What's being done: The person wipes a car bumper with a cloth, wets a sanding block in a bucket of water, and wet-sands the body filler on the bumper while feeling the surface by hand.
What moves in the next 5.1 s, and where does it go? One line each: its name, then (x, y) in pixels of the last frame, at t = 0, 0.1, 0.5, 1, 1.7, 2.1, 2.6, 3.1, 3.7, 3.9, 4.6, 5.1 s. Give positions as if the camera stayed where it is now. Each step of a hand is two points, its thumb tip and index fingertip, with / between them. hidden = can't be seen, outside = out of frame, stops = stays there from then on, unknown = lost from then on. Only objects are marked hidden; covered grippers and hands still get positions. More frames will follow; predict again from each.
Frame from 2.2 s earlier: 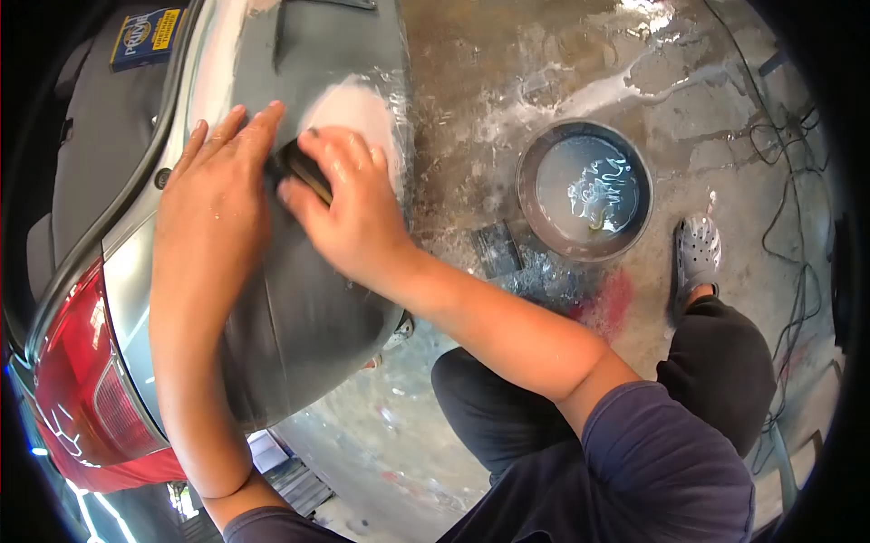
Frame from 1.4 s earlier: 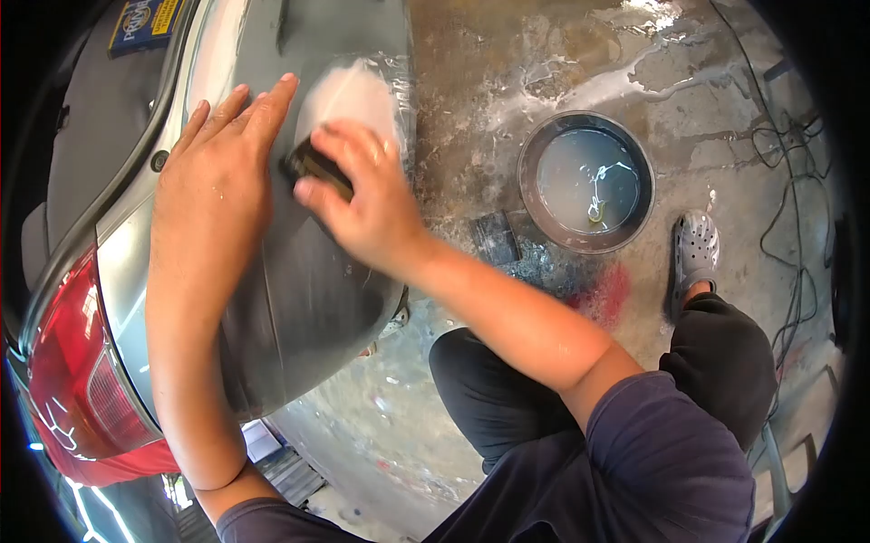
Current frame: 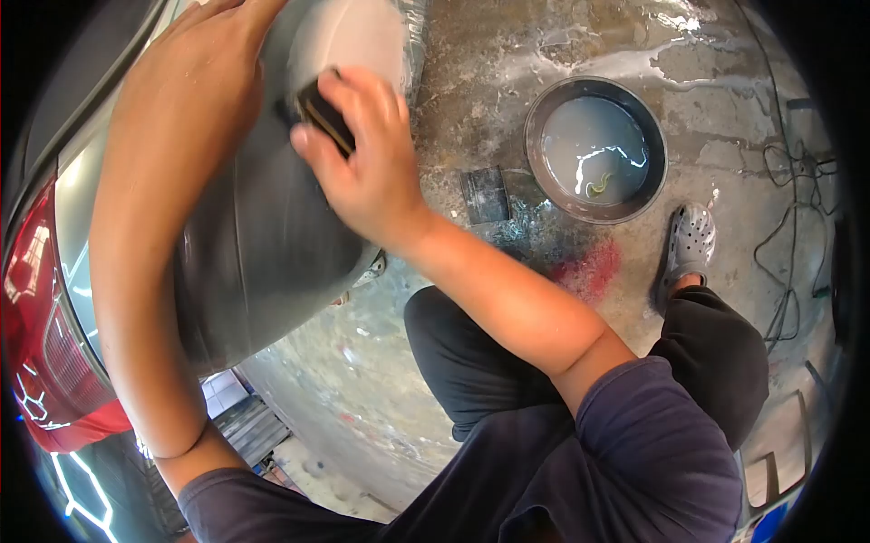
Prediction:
black sanding block wrapped in sandpaper: (321, 115) (332, 90) outside outside (323, 46) (311, 93) (327, 33) (564, 123) (354, 120) (341, 72) (349, 1) (333, 53)
left hand: (226, 52)/outside (230, 54)/outside (246, 50)/outside (245, 49)/outside (241, 52)/outside (238, 52)/outside (228, 59)/outside (231, 65)/outside (263, 147)/(293, 20) (245, 158)/(293, 20) unknown
right hand: (306, 119)/(330, 71) (313, 94)/(340, 52) outside (337, 23)/outside (319, 79)/(340, 22) (311, 119)/(324, 57) (319, 62)/(348, 9) (596, 107)/(578, 103) (347, 156)/(368, 100) (336, 92)/(361, 41) (325, 42)/outside (325, 96)/(346, 38)

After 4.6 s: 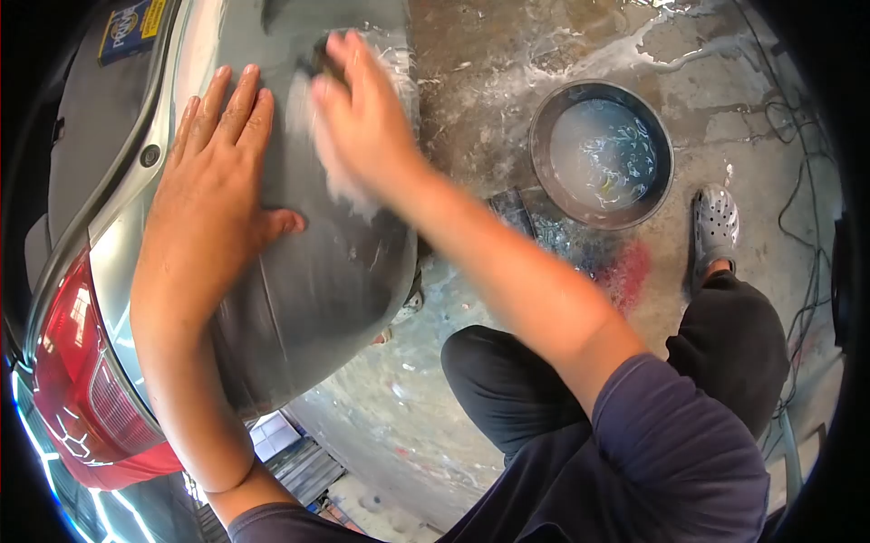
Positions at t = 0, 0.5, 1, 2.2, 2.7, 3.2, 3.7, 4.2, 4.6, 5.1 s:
black sanding block wrapped in sandpaper: (328, 61) (324, 114) (346, 170) (338, 37) (331, 43) (344, 158) (347, 195) (565, 150) (567, 152) (330, 84)
right hand: (315, 105)/(333, 57) (326, 156)/(333, 98) (341, 177)/(351, 124) (328, 69)/(343, 33) (321, 93)/(337, 40) (352, 193)/(354, 144) (339, 217)/(343, 164) (561, 158)/(565, 147) (543, 133)/(547, 120) (327, 132)/(335, 84)

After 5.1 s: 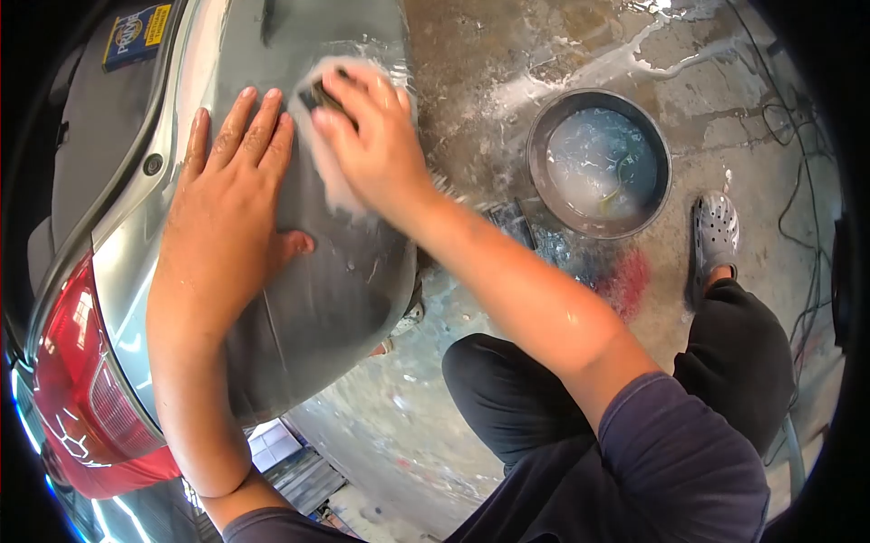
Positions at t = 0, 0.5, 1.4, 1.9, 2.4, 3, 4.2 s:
black sanding block wrapped in sandpaper: (328, 98) (322, 105) (338, 139) (337, 165) (330, 94) (325, 107) (328, 127)
right hand: (326, 145)/(333, 98) (322, 155)/(322, 108) (318, 149)/(341, 110) (313, 169)/(333, 125) (309, 113)/(333, 77) (307, 135)/(334, 98) (312, 167)/(333, 117)

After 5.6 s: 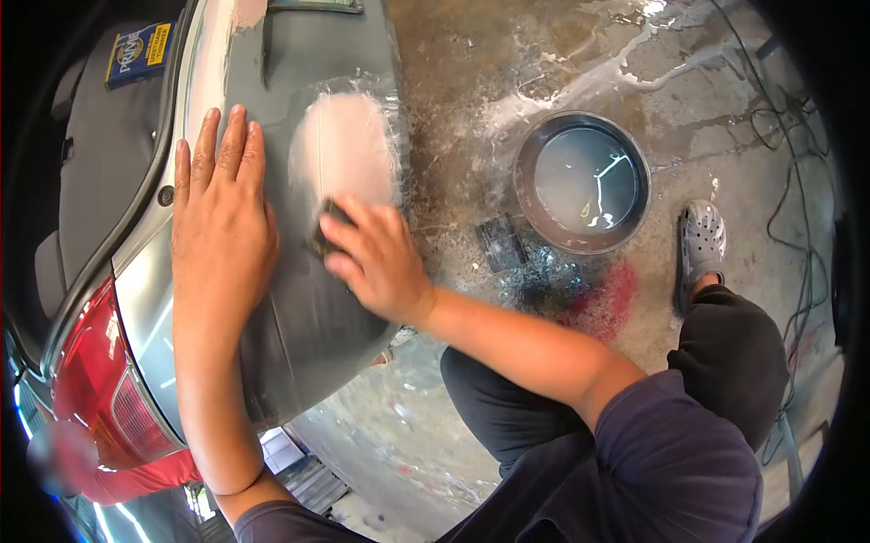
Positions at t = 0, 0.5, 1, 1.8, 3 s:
black sanding block wrapped in sandpaper: (332, 231) (442, 119) (492, 64) (550, 50) (350, 112)
left hand: (248, 188)/(251, 125) (345, 164)/(310, 98) (399, 183)/(372, 120) (516, 277)/(508, 237) (270, 202)/(282, 148)
right hand: (329, 245)/(326, 204) (426, 104)/(443, 88) (498, 32)/(508, 24) (552, 15)/(554, 22) (334, 143)/(350, 109)

